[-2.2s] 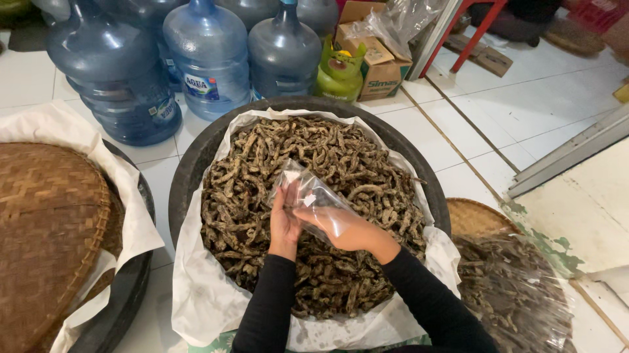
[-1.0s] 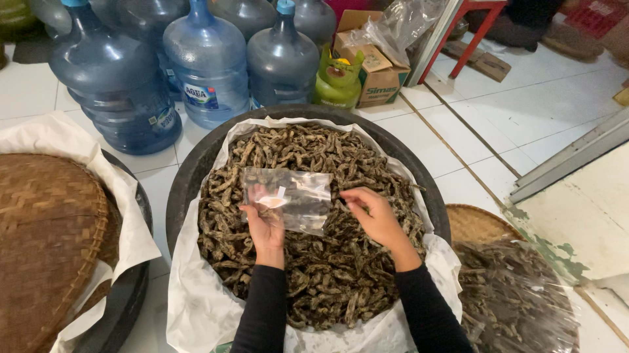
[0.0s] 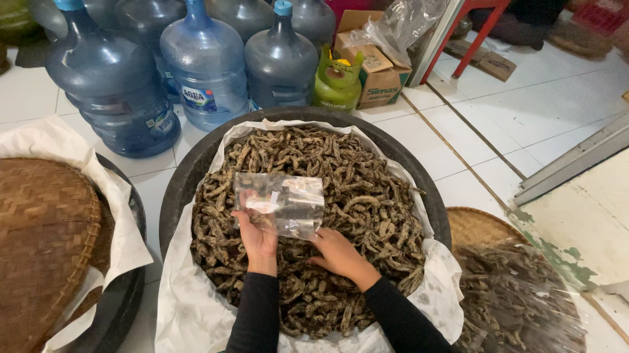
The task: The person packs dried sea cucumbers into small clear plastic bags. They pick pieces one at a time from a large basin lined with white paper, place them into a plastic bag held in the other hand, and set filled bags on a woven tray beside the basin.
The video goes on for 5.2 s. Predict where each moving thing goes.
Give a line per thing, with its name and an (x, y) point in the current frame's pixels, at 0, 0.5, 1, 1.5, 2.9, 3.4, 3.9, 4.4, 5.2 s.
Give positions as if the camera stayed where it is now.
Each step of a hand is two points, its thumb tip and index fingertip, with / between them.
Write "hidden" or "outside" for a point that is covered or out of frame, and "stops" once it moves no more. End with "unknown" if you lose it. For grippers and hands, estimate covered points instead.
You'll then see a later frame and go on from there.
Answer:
small clear plastic bag: (279, 205) (280, 204) (281, 205) (280, 205) (284, 204) (292, 205) (299, 203) (308, 206) (306, 209)
handful of dried sea cucumbers: hidden hidden hidden hidden (344, 214) (341, 222) (335, 211) (310, 216) (297, 217)
left hand: (231, 211)/(243, 191) (231, 211)/(243, 190) (231, 211)/(244, 191) (231, 211)/(243, 192) (234, 213)/(246, 192) (239, 211)/(252, 191) (251, 206)/(264, 189) (263, 203)/(283, 189) (251, 209)/(275, 189)
right hand: (313, 262)/(306, 236) (318, 259)/(306, 237) (315, 262)/(309, 241) (318, 252)/(314, 236) (346, 214)/(344, 204) (339, 221)/(335, 210) (346, 211)/(345, 203) (339, 220)/(329, 211) (333, 237)/(329, 224)

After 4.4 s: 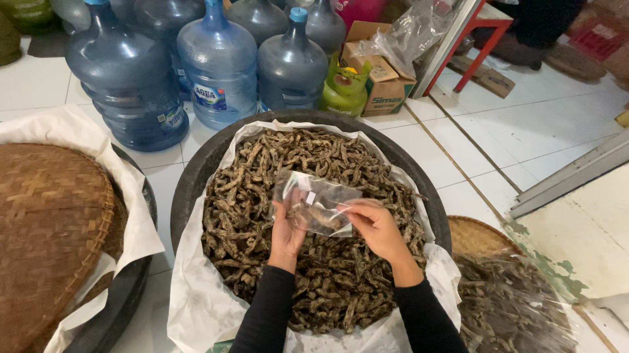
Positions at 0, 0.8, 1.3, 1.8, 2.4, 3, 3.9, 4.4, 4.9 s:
small clear plastic bag: (317, 204) (316, 207) (320, 207) (320, 206) (313, 204) (318, 208) (293, 204) (284, 202) (296, 204)
handful of dried sea cucumbers: (319, 214) (307, 214) (308, 212) (308, 211) (299, 205) (303, 207) (288, 205) (274, 207) (284, 210)
dried sea cucumber piece: hidden hidden hidden hidden hidden hidden hidden (318, 264) (332, 216)
left hand: (273, 200)/(293, 187) (262, 204)/(285, 186) (278, 202)/(303, 191) (280, 203)/(300, 191) (271, 200)/(295, 187) (276, 202)/(302, 190) (273, 201)/(283, 192) (254, 204)/(263, 193) (269, 203)/(272, 189)
right hand: (349, 217)/(340, 208) (343, 233)/(339, 221) (336, 238)/(328, 223) (331, 242)/(324, 221) (333, 226)/(320, 211) (327, 232)/(325, 222) (335, 232)/(329, 214) (323, 275)/(316, 264) (342, 227)/(345, 223)

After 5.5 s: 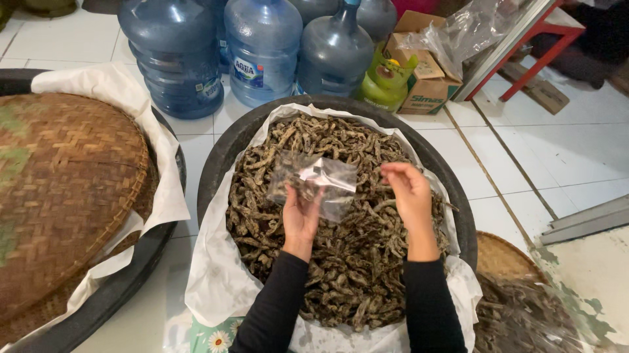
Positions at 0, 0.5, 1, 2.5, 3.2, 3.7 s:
small clear plastic bag: (313, 185) (309, 185) (320, 180) (339, 189) (339, 189) (323, 188)
handful of dried sea cucumbers: (303, 188) (296, 187) (302, 186) (316, 188) (319, 189) (305, 180)
handful of dried sea cucumbers: hidden (361, 160) (398, 169) (358, 185) (349, 193) (336, 190)
left hand: (289, 188)/(298, 178) (280, 185)/(288, 168) (281, 189)/(297, 169) (308, 191)/(332, 180) (308, 189)/(326, 178) (298, 188)/(312, 179)
right hand: (385, 174)/(380, 166) (352, 184)/(351, 168) (392, 173)/(402, 164) (376, 188)/(374, 181) (374, 201)/(377, 198) (366, 202)/(354, 186)

